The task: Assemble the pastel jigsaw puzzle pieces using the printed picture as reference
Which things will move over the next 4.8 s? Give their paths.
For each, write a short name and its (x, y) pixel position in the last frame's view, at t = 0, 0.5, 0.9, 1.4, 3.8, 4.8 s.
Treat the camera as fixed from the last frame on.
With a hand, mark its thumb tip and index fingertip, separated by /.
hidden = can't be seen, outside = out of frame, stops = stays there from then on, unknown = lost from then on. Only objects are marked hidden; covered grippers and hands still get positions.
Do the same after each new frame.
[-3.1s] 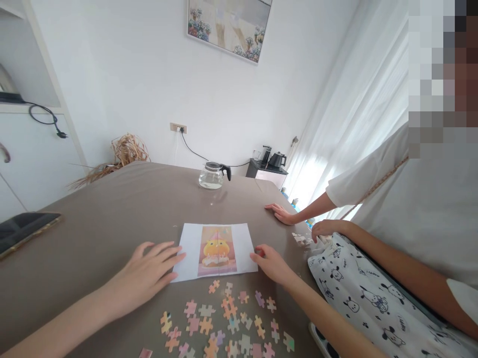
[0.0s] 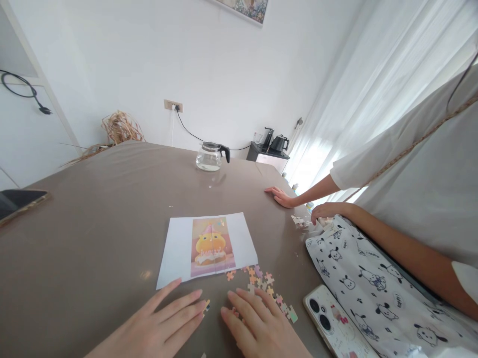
yellow puzzle piece with dark spot: (205, 305) (206, 307) (203, 308) (200, 307) hidden (197, 313)
left hand: (188, 352)/(209, 319) (187, 348)/(208, 319) (184, 337)/(204, 323) (184, 334)/(203, 319) unknown
right hand: (224, 346)/(222, 312) (205, 352)/(212, 304) (203, 353)/(214, 307) (210, 326)/(209, 314) unknown

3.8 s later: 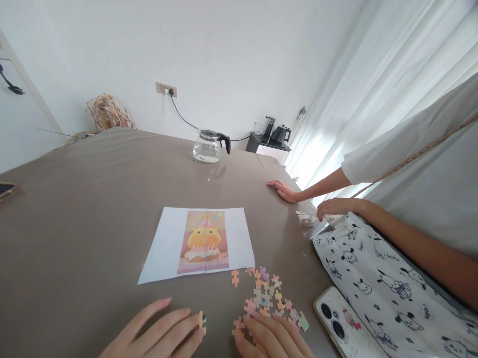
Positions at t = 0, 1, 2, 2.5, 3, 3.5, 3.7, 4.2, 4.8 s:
yellow puzzle piece with dark spot: hidden (198, 323) (202, 312) (190, 233) (191, 226) (192, 227) (191, 226) (190, 225) (195, 307)

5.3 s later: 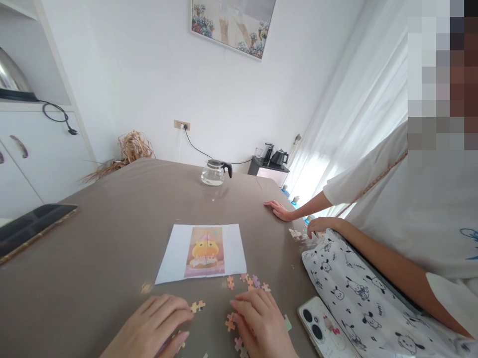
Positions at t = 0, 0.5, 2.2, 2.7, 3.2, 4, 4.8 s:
orange-pink puzzle piece: (231, 322) (231, 322) (231, 322) (231, 322) (216, 327) (206, 330) (206, 329)
left hand: (185, 332)/(193, 323) (190, 350)/(201, 313) unknown
right hand: (241, 311)/(231, 308) (238, 323)/(231, 321) (269, 325)/(258, 321) (234, 316)/(225, 311) (211, 339)/(224, 327) (207, 334)/(210, 328) outside

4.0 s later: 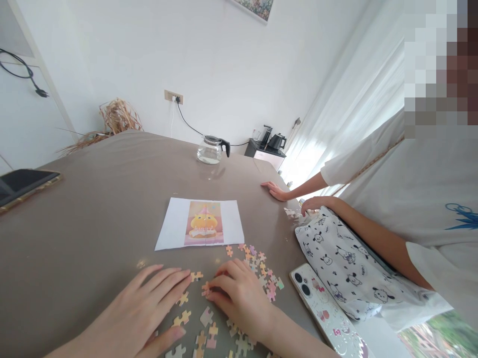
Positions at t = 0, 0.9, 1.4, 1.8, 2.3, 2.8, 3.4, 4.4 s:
yellow puzzle piece with blue mark: hidden hidden outside outside (219, 281) (211, 271) stops
right hand: (207, 293)/(209, 289) (226, 343)/(228, 335) outside/(237, 357) outside (226, 286)/(221, 284) (217, 274)/(214, 270) stops

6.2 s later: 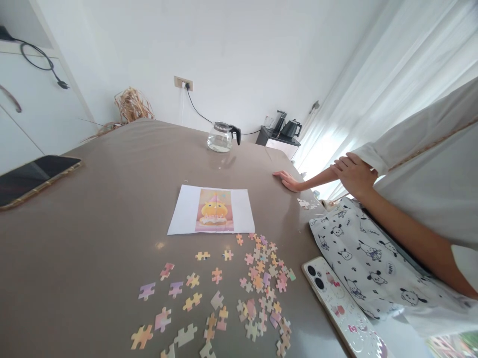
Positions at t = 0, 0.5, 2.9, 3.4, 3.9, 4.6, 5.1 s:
pale green puzzle piece: (291, 274) (291, 274) (278, 260) (261, 250) (239, 240) (231, 244) (225, 247)
orange puzzle piece: (240, 240) (240, 240) (240, 240) (240, 240) (240, 240) (240, 240) (212, 245)
right hand: (368, 162)/(351, 176) (365, 160)/(364, 168) (277, 264)/(276, 262) (260, 253)/(260, 248) (241, 244)/(238, 242) (244, 235)/(234, 227) (244, 265)/(225, 248)

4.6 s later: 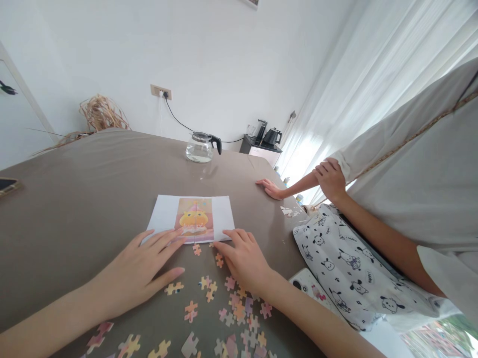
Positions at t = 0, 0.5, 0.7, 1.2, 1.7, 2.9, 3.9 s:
printed reference picture: (193, 219) (189, 228) stops
orange puzzle piece: (197, 250) (188, 269) (180, 281) hidden hidden (179, 282) (179, 282)
bunch of pastel puzzle pieces: (241, 307) (241, 307) (242, 316) (239, 313) (238, 322) (242, 321) (246, 323)
left hand: (185, 269)/(187, 241) (183, 321)/(193, 279) (172, 332)/(185, 292) (209, 355)/(228, 288) outside/(226, 291) outside/(238, 309) outside/(241, 308)
right hand: (226, 251)/(215, 244) (226, 287)/(204, 270) (248, 272)/(232, 259) (243, 318)/(242, 269) outside/(238, 292) outside/(244, 324) outside/(262, 335)

